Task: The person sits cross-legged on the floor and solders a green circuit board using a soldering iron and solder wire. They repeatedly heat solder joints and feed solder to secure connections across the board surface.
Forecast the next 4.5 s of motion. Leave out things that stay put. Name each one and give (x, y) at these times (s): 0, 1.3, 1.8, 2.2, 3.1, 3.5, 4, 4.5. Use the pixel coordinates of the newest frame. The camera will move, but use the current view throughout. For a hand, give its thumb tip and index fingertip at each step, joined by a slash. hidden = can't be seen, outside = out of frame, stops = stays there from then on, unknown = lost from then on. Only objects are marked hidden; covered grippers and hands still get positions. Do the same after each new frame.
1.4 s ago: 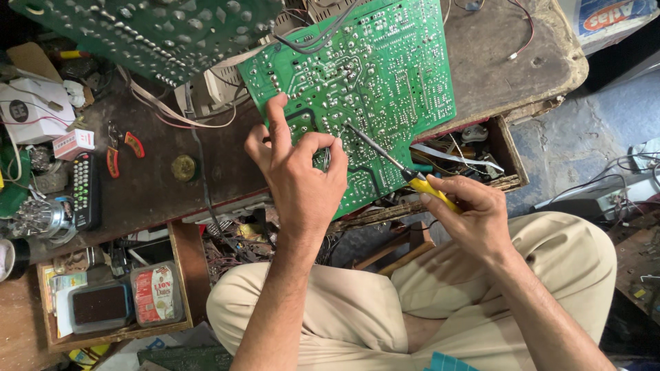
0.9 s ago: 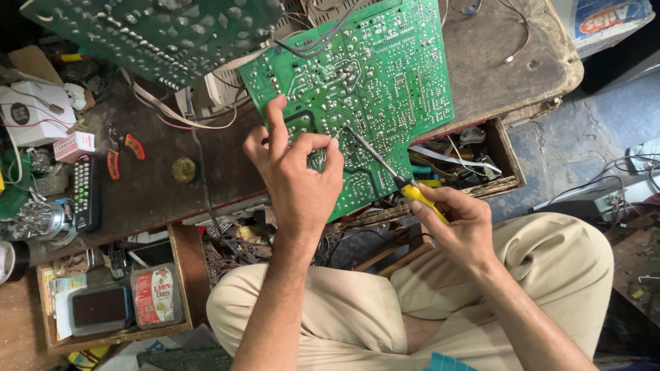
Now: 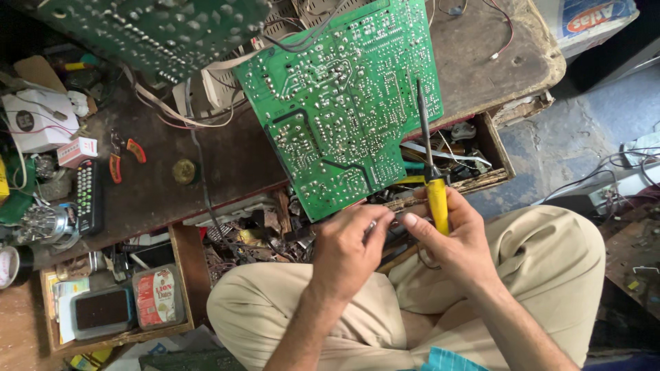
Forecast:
yellow-handled soldering iron: (435, 183) (431, 192) (440, 188) (441, 188) (425, 245) (435, 204) (423, 199) (422, 198)
thin silver solder wire: (390, 221) (388, 236) (387, 236) (382, 239) (319, 173) (322, 162) (333, 157) (335, 159)
left hand: (388, 218)/(386, 211) (396, 244)/(394, 248) (391, 242)/(383, 236) (382, 244)/(375, 240) (320, 179)/(312, 174) (328, 163)/(320, 160) (334, 164)/(329, 161) (338, 163)/(332, 161)
right hand: (411, 218)/(418, 196) (402, 228)/(412, 206) (410, 224)/(421, 203) (409, 224)/(420, 202) (420, 270)/(423, 244) (444, 229)/(455, 206) (437, 221)/(441, 198) (434, 220)/(438, 197)

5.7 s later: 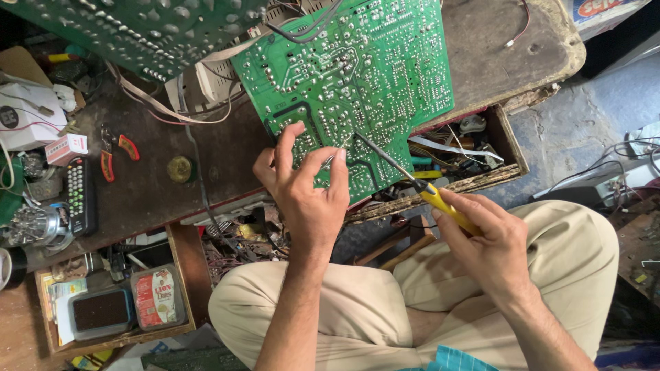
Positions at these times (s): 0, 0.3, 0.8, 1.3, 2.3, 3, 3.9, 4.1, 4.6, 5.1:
yellow-handled soldering iron: (427, 192) (427, 190) (428, 190) (427, 189) (426, 189) (426, 189) (434, 188) (432, 196) (426, 214) (435, 193)
thin silver solder wire: (337, 153) (335, 152) (333, 152) (334, 152) (341, 147) (336, 150) (334, 151) (331, 151) (322, 150) (331, 146)
left hand: (341, 157)/(336, 153) (337, 156)/(331, 154) (335, 157)/(331, 153) (337, 157)/(330, 154) (344, 154)/(338, 152) (339, 155)/(333, 152) (338, 156)/(332, 154) (335, 157)/(328, 154) (329, 152)/(320, 150) (336, 151)/(329, 150)
right hand: (440, 215)/(444, 191) (444, 215)/(448, 190) (441, 213)/(445, 189) (443, 214)/(447, 190) (441, 213)/(446, 190) (441, 214)/(446, 191) (448, 213)/(453, 190) (445, 219)/(450, 196) (439, 237)/(444, 215) (447, 217)/(455, 194)

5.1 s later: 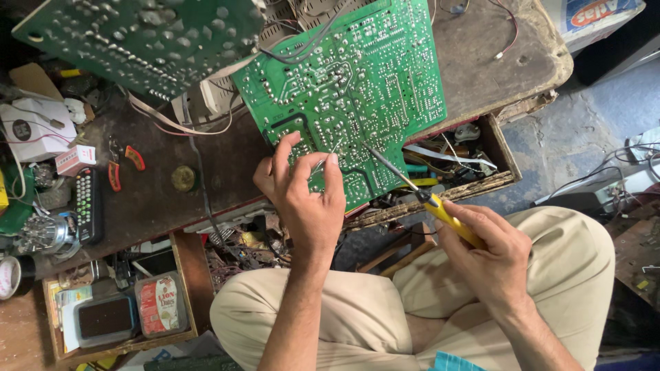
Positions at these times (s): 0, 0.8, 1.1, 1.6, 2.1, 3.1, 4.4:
yellow-handled soldering iron: (430, 201) (451, 198) (465, 192) (479, 180) (459, 117) (491, 144) (465, 149)
thin silver solder wire: (329, 157) (321, 154) (336, 134) (380, 118) (376, 120) (363, 123) (367, 125)
left hand: (334, 161)/(327, 160) (326, 159)/(317, 155) (339, 139)/(330, 132) (384, 119)/(378, 111) (377, 122)/(373, 117) (361, 126)/(357, 121) (368, 126)/(361, 123)
right hand: (442, 224)/(449, 202) (461, 218)/(471, 199) (471, 212)/(483, 191) (483, 205)/(495, 184) (463, 139)/(457, 128) (502, 165)/(514, 142) (477, 164)/(490, 147)

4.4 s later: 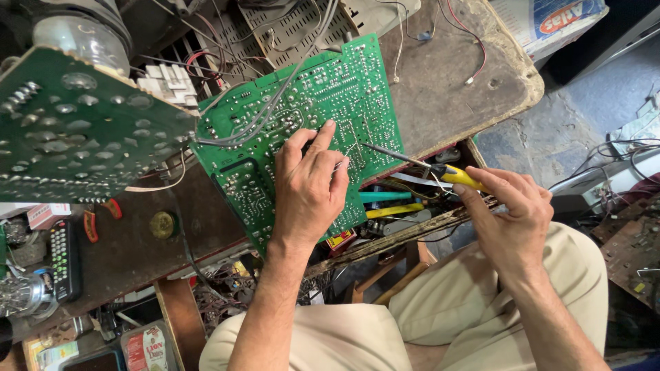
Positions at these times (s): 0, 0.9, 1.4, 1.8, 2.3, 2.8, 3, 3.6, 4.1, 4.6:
yellow-handled soldering iron: (445, 173) (516, 197) (548, 189) (506, 220) (558, 245) (389, 284) (356, 305) (380, 263) (365, 283) (417, 293)
thin silver solder wire: (343, 160) (343, 161) (367, 249) (369, 273) (376, 306) (233, 314) (216, 325) (190, 326) (205, 328) (309, 348)
wooden drawer full of tools and wires: (397, 202) (397, 202) (397, 202) (389, 200) (393, 226) (395, 191) stops
left hand: (344, 160)/(337, 159) (345, 162)/(340, 159) (371, 247)/(362, 245) (374, 266)/(364, 262) (384, 303)/(375, 299) (246, 307)/(248, 301) (226, 318)/(228, 312) (202, 317)/(205, 312) (219, 321)/(219, 315) (321, 348)/(328, 342)
right hand: (460, 188)/(470, 171) (539, 205)/(552, 180) (554, 204)/(562, 187) (524, 259)/(528, 228) (584, 305)/(589, 259) (405, 305)/(393, 285) (379, 323)/(359, 298) (400, 269)/(388, 257) (385, 299)/(375, 276) (442, 314)/(431, 297)

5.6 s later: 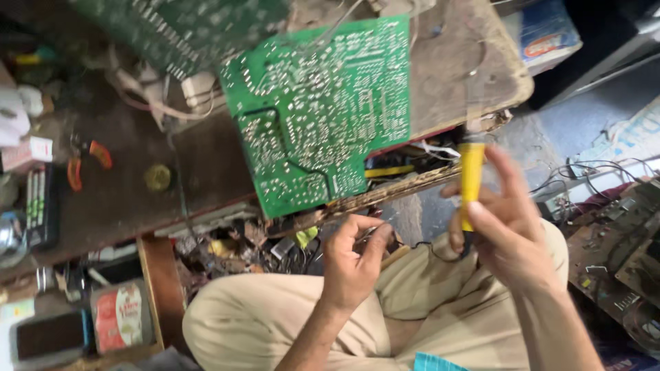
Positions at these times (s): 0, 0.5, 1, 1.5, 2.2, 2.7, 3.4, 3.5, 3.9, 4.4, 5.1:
yellow-handled soldering iron: (472, 153) (453, 139) (462, 128) (456, 156) (437, 173) (431, 172) (427, 173) stops
thin silver solder wire: (379, 226) (396, 203) (408, 183) (356, 154) (368, 118) (370, 116) (370, 115) (370, 114) (367, 110) (372, 116) (373, 114)
left hand: (388, 231)/(384, 228) (407, 202)/(398, 200) (403, 191)/(401, 196) (367, 150)/(364, 149) (365, 126)/(360, 120) (366, 123)/(361, 118) (366, 123)/(361, 117) (365, 121)/(361, 116) (362, 120)/(358, 112) (367, 123)/(363, 118) (369, 121)/(363, 116)
right hand: (480, 213)/(485, 159) (423, 189)/(437, 160) (429, 175)/(443, 147) (444, 184)/(451, 166) (443, 192)/(453, 173) (437, 191)/(446, 173) (433, 190)/(443, 173) stops

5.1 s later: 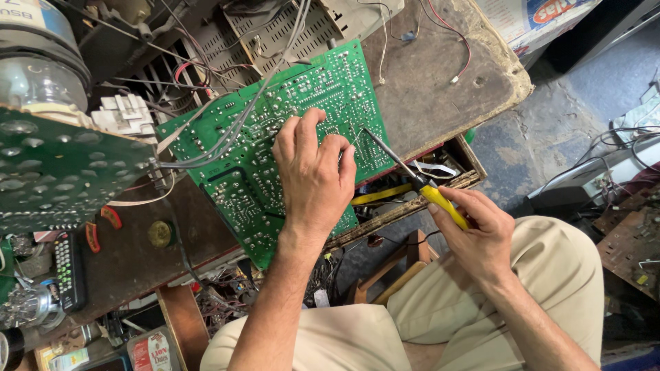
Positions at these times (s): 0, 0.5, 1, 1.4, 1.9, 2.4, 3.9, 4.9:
yellow-handled soldering iron: (426, 190) (426, 190) (426, 189) (425, 187) (457, 202) (457, 193) (436, 168) (434, 167)
thin silver solder wire: (353, 142) (350, 143) (301, 166) (316, 150) (289, 161) (323, 160) (333, 157) (333, 157)
left hand: (351, 149)/(342, 147) (349, 148)/(341, 144) (306, 162)/(297, 157) (318, 153)/(308, 143) (298, 156)/(292, 151) (324, 164)/(314, 159) (331, 165)/(323, 163) (331, 166)/(324, 162)
right hand: (435, 207)/(444, 187) (435, 207)/(443, 187) (434, 206)/(443, 186) (433, 203)/(441, 185) (465, 216)/(474, 200) (465, 213)/(477, 188) (449, 182)/(458, 163) (446, 181)/(454, 161)

